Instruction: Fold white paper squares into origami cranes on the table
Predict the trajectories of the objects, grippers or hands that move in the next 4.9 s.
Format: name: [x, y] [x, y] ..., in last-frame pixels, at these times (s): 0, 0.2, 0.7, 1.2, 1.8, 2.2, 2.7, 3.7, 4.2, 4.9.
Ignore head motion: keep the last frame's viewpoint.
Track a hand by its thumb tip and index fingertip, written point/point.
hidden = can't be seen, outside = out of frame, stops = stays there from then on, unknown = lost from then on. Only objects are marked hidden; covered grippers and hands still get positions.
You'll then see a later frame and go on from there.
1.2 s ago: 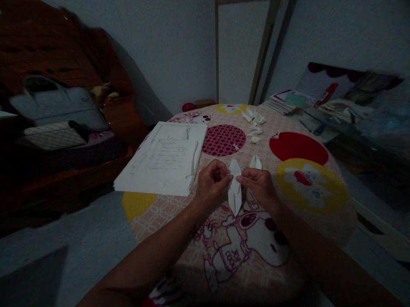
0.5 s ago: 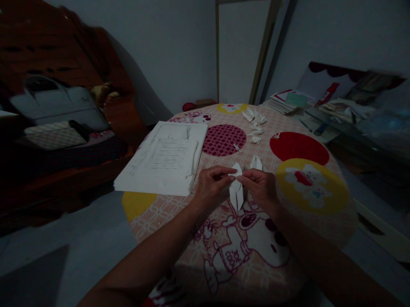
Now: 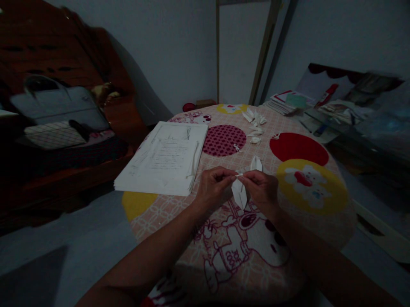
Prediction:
white folded paper crane: [239, 189] [238, 189] [239, 190] [236, 181] [240, 175] [238, 177] [234, 172] [233, 175] [233, 177] [234, 179]
left hand: [237, 177]/[237, 177] [236, 177]/[236, 176] [238, 177]/[234, 180] [227, 166]/[225, 171] [231, 170]/[229, 172] [230, 169]/[229, 170] [233, 170]/[228, 172] [228, 169]/[224, 171] [230, 169]/[226, 171] [232, 172]/[227, 170]
right hand: [239, 175]/[241, 181] [238, 175]/[240, 171] [241, 176]/[242, 179] [239, 176]/[240, 178] [244, 172]/[242, 167] [241, 173]/[241, 167] [240, 177]/[239, 172] [242, 176]/[239, 177] [240, 178]/[237, 178] [239, 179]/[237, 168]

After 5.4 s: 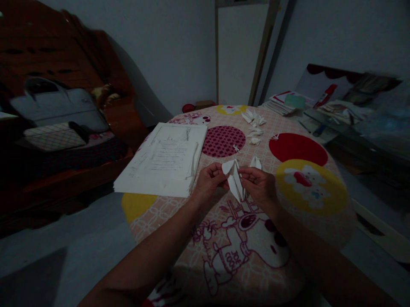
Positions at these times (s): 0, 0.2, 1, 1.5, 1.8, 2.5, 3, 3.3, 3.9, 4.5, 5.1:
white folded paper crane: [234, 178] [232, 178] [231, 177] [237, 179] [240, 177] [232, 172] [233, 174] [235, 174] [237, 171] [236, 169] [231, 173]
left hand: [234, 174]/[227, 174] [236, 176]/[229, 176] [234, 173]/[226, 173] [231, 174]/[229, 167] [235, 181]/[236, 166] [232, 181]/[234, 176] [230, 184]/[236, 176] [232, 186]/[238, 179] [234, 176]/[232, 179] [233, 179]/[231, 184] [226, 167]/[224, 173]
right hand: [239, 180]/[236, 173] [237, 182]/[233, 175] [239, 182]/[232, 173] [239, 179]/[235, 165] [241, 176]/[236, 164] [240, 179]/[233, 174] [240, 184]/[233, 180] [241, 184]/[233, 181] [243, 182]/[236, 182] [239, 179]/[234, 178] [246, 176]/[240, 173]

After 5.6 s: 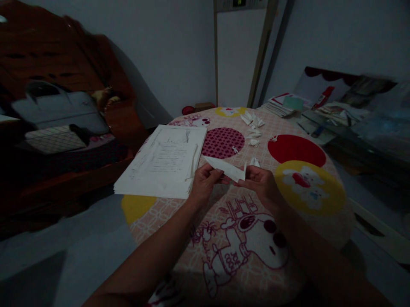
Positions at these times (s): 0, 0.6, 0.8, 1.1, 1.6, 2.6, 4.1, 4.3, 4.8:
white folded paper crane: [227, 170] [229, 172] [228, 171] [227, 175] [232, 184] [237, 190] stops
white folded paper crane: [254, 163] [254, 163] [254, 163] [254, 163] [250, 166] [264, 168] [258, 167] [257, 168] [262, 172]
left hand: [225, 169]/[225, 169] [228, 174]/[227, 170] [230, 175]/[227, 170] [227, 173]/[225, 170] [231, 179]/[224, 162] [248, 174]/[244, 174] [241, 169]/[237, 169] [240, 169]/[236, 169] [246, 173]/[247, 173]
right hand: [237, 182]/[235, 173] [241, 177]/[236, 173] [238, 179]/[234, 174] [264, 162]/[264, 166] [253, 169]/[257, 172] [258, 168]/[259, 175] [262, 174]/[259, 174] [264, 173]/[258, 174] [258, 176]/[253, 171]

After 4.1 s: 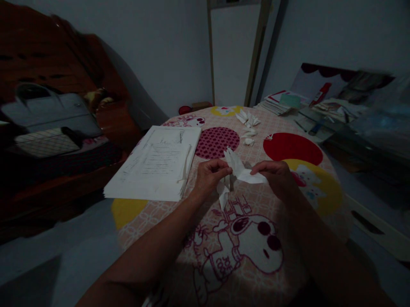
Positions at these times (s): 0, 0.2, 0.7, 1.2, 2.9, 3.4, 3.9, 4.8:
white folded paper crane: [242, 170] [241, 171] [247, 174] [243, 176] [251, 174] [253, 174] [252, 174] [246, 181]
left hand: [233, 170]/[229, 170] [233, 170]/[229, 170] [239, 174]/[240, 173] [238, 171]/[237, 169] [224, 192]/[226, 182] unknown
right hand: [255, 175]/[253, 174] [257, 174]/[251, 175] [252, 176]/[247, 171] [252, 178]/[244, 173] [259, 174]/[254, 170] [262, 171]/[258, 168] [256, 169]/[253, 164] [250, 175]/[250, 174]

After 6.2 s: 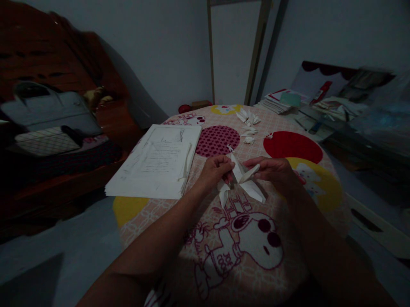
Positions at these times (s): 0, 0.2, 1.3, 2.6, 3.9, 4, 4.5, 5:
white folded paper crane: [224, 191] [224, 191] [224, 183] [232, 168] [235, 170] [235, 170] [235, 169] [239, 172]
white folded paper crane: [245, 178] [244, 178] [258, 162] stops
left hand: [239, 163]/[231, 169] [236, 162]/[230, 169] [226, 180]/[227, 168] [232, 167]/[229, 167] [233, 165]/[230, 169] [232, 165]/[231, 168] [238, 172]/[233, 166] [241, 175]/[236, 169]
right hand: [255, 175]/[253, 172] [257, 176]/[252, 172] [280, 157]/[277, 152] [239, 180]/[238, 179] [240, 180]/[238, 175] [240, 179]/[238, 175] [240, 177]/[239, 171] [241, 174]/[245, 179]

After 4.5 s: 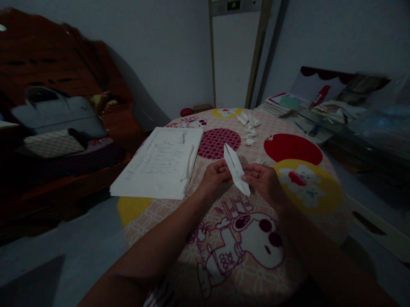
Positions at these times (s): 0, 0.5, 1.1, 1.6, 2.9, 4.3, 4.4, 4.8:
white folded paper crane: [236, 170] [240, 173] [241, 173] [241, 171] [242, 168] [229, 172] [229, 172] [228, 167]
white folded paper crane: [259, 161] [259, 161] [259, 161] [259, 161] [259, 161] [260, 178] [257, 174] [253, 172]
left hand: [239, 173]/[235, 167] [242, 175]/[237, 170] [240, 175]/[233, 170] [240, 172]/[235, 175] [241, 175]/[236, 172] [234, 172]/[224, 169] [233, 172]/[223, 167] [230, 170]/[230, 170]
right hand: [241, 178]/[240, 172] [242, 175]/[246, 180] [243, 175]/[244, 181] [243, 173]/[244, 179] [245, 173]/[245, 176] [257, 170]/[259, 172] [257, 170]/[260, 172] [253, 173]/[256, 171]

